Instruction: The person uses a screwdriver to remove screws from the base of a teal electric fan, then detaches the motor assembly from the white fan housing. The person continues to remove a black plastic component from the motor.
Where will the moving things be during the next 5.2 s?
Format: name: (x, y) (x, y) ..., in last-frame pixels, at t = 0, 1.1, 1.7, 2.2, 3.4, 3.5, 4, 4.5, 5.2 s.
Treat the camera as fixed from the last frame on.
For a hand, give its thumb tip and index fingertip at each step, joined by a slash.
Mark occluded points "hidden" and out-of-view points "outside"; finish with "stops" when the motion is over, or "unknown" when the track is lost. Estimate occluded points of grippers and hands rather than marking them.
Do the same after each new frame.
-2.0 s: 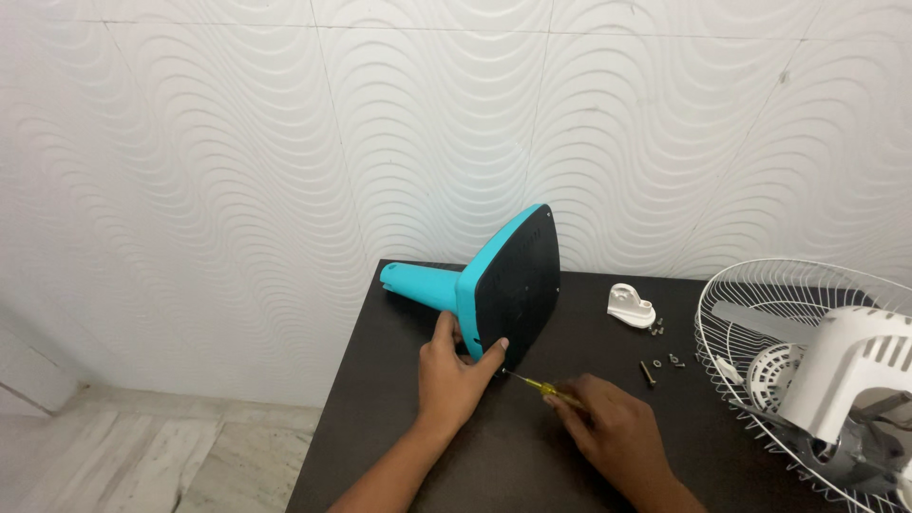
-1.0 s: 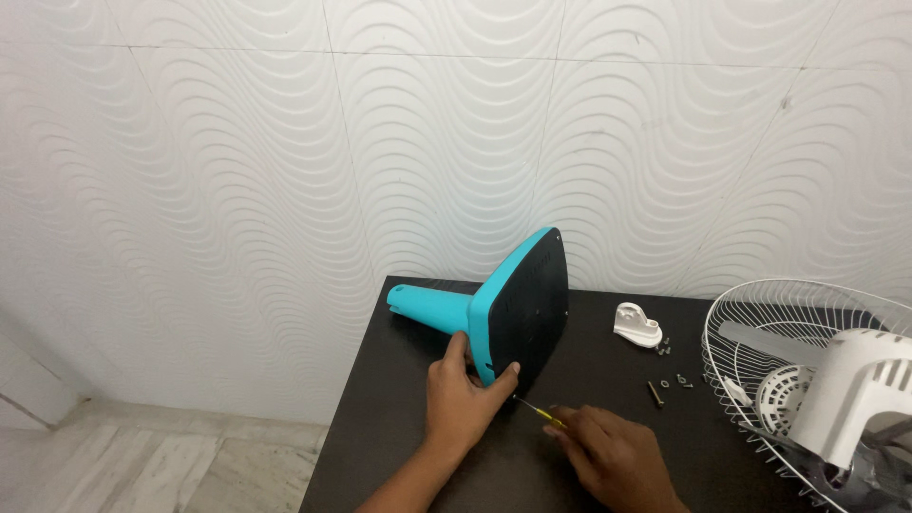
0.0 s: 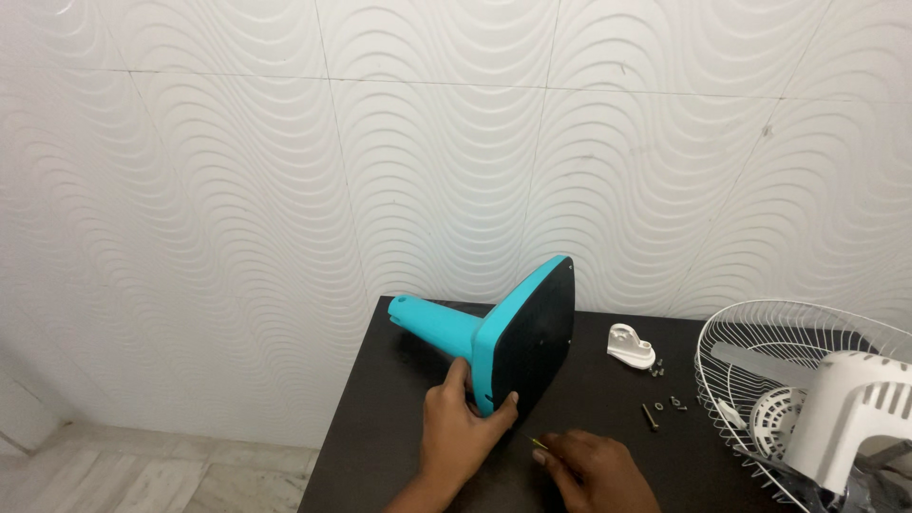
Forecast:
yellow screwdriver: (547, 450) (557, 444) (553, 437) (566, 441) (571, 444) (572, 444) (573, 443) (562, 445) (560, 429)
left hand: (517, 394)/(487, 392) (516, 395)/(488, 391) (520, 396)/(491, 388) (515, 387)/(481, 386) (520, 396)/(485, 415) (520, 398)/(485, 416) (521, 399)/(485, 414) (519, 396)/(485, 417) (513, 387)/(487, 410)
right hand: (538, 456)/(535, 439) (540, 440)/(539, 452) (553, 434)/(551, 444) (556, 448)/(548, 427) (557, 442)/(549, 431) (558, 442)/(549, 431) (558, 444)/(551, 431) (544, 450)/(543, 430) (541, 426)/(542, 426)

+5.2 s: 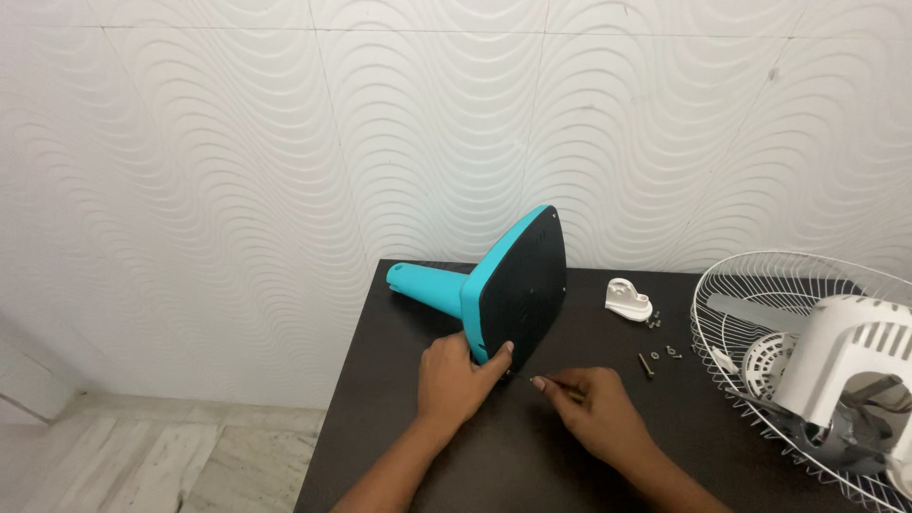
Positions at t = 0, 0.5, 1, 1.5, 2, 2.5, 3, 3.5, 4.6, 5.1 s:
yellow screwdriver: (559, 386) (569, 382) (567, 385) (581, 370) (599, 367) (604, 366) (601, 376) stops
left hand: (512, 346)/(486, 369) (501, 337)/(470, 342) (495, 334)/(454, 312) (490, 328)/(457, 295) (449, 329)/(454, 309) (454, 348)/(458, 307) (434, 356)/(462, 318) (459, 338)/(451, 316) (477, 347)/(478, 336) (479, 347)/(481, 335)
right hand: (539, 383)/(541, 384) (561, 388)/(568, 377) (556, 389)/(558, 371) (568, 374)/(578, 356) (589, 373)/(596, 345) (594, 367)/(598, 317) (587, 379)/(583, 348) (592, 377)/(593, 353) (628, 316)/(610, 272) (633, 301)/(634, 273)

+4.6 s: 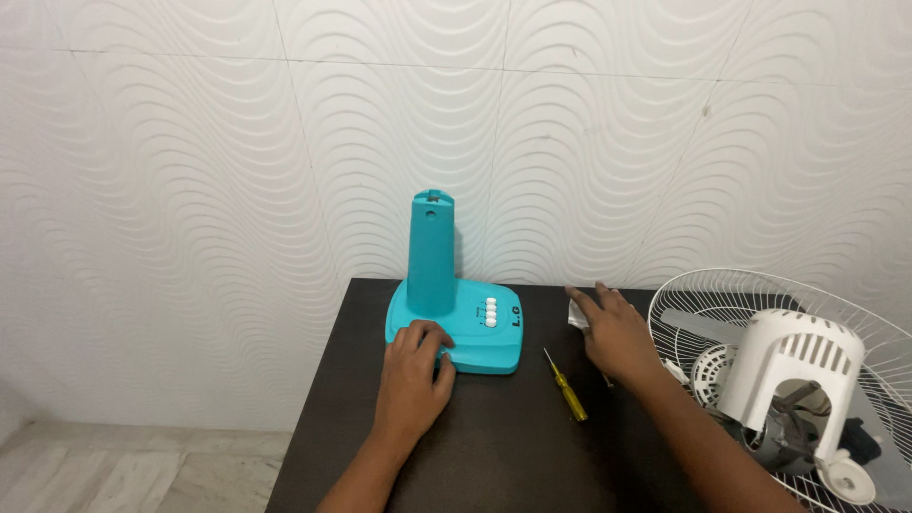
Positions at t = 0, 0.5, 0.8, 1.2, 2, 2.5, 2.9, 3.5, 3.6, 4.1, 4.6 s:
small white plastic bracket: (577, 315) (583, 314) (616, 298) (581, 337) (591, 342) stops
white vented motor housing: (792, 370) (792, 370) (792, 370) (792, 370) (764, 372) (770, 365) (764, 367) (763, 364) (767, 362) (819, 315) (804, 326)
right hand: (590, 328)/(573, 286) (593, 313)/(594, 287) (625, 298)/(638, 270) (583, 334)/(581, 314) (744, 323)/(832, 291) (751, 329)/(817, 309) (739, 331)/(803, 303) (736, 344)/(824, 305) (741, 346)/(814, 301) (881, 297)/outside (874, 338)/(877, 344)

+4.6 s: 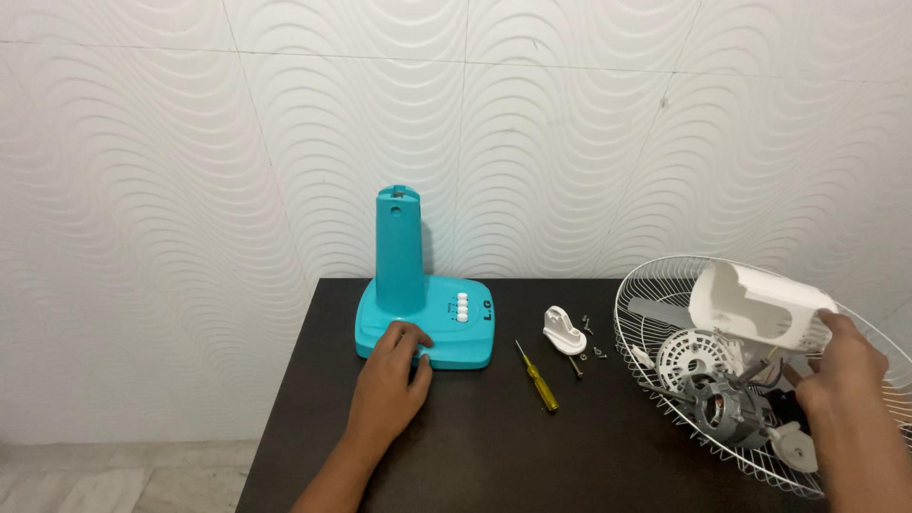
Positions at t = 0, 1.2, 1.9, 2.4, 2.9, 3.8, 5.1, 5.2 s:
grey metal fan motor: (730, 410) (651, 339) (475, 395) (462, 383) (453, 393) (464, 374) (476, 394) (481, 401)
left hand: (427, 359)/(428, 345) (439, 360)/(438, 344) (489, 446)/(481, 343) (479, 429)/(464, 360) (453, 386)/(458, 361) (409, 343)/(463, 348) (500, 444)/(481, 355) (507, 452)/(486, 359)
right hand: (826, 315)/(829, 320) (692, 285)/(685, 284) (507, 322)/(491, 334) (520, 320)/(492, 323) (482, 407)/(468, 349) (497, 353)/(467, 372) (496, 341)/(482, 405) (510, 349)/(496, 407)

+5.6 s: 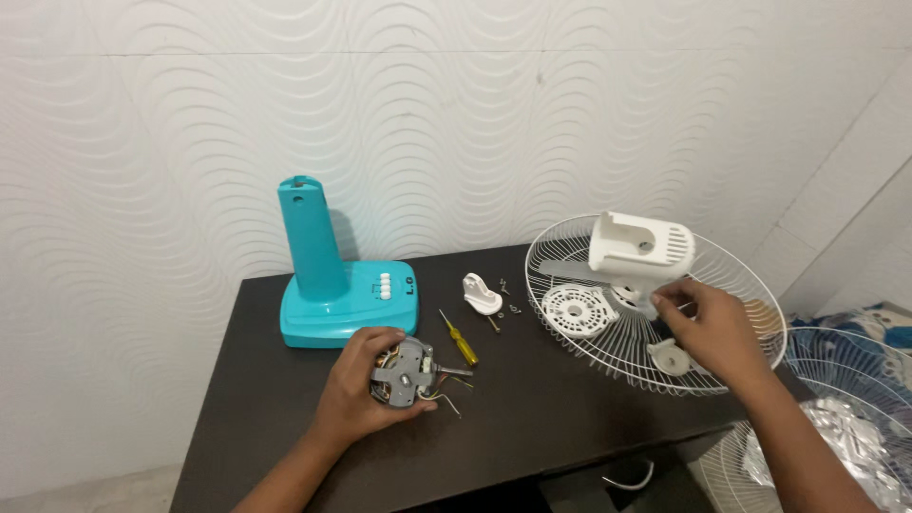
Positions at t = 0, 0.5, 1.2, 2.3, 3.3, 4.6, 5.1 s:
grey metal fan motor: (403, 373) (411, 366) (400, 355) (407, 362) (407, 362) (402, 357) (395, 355)
black plastic gearbox with white knob: (664, 305) (666, 300) (453, 291) (454, 339) (450, 347) (455, 329) (405, 355)
left hand: (432, 406)/(400, 336) (435, 396)/(410, 331) (431, 381)/(392, 320) (436, 395)/(404, 323) (438, 395)/(404, 325) (437, 395)/(389, 316) (434, 389)/(385, 315)
right hand: (654, 299)/(661, 291) (657, 304)/(652, 280) (490, 293)/(464, 258) (475, 347)/(464, 310) (466, 366)/(459, 319) (476, 359)/(484, 319) (435, 389)/(426, 349)

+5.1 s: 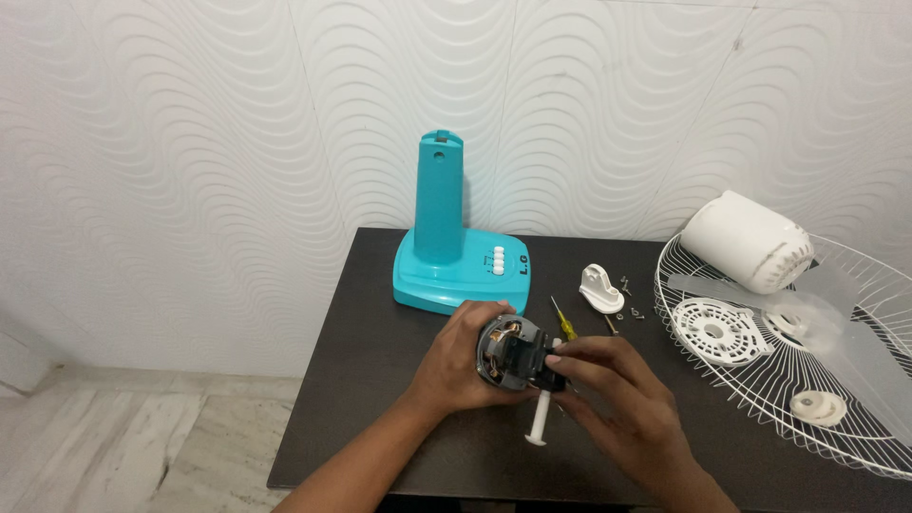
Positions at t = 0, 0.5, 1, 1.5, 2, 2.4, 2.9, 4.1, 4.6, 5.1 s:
grey metal fan motor: (506, 351) (502, 349) (503, 350) (505, 356) (491, 346) (478, 340) (478, 338) (479, 348) (473, 355) (473, 354)
black plastic gearbox with white knob: (542, 362) (529, 357) (552, 341) (554, 359) (526, 345) (509, 338) (520, 336) (519, 335) (511, 347) (510, 351)
left hand: (538, 396)/(506, 306) (537, 397)/(502, 302) (539, 400)/(501, 301) (538, 405)/(498, 305) (532, 394)/(484, 291) (518, 375)/(466, 283) (508, 363)/(460, 280) (478, 323)/(464, 299) stops
right hand: (549, 400)/(553, 357) (557, 383)/(548, 355) (586, 362)/(569, 330) (574, 396)/(571, 340) (561, 353)/(537, 337) (519, 374)/(512, 324) (544, 359)/(510, 306) (536, 351)/(524, 314) (538, 360)/(520, 328) (538, 367)/(519, 337)

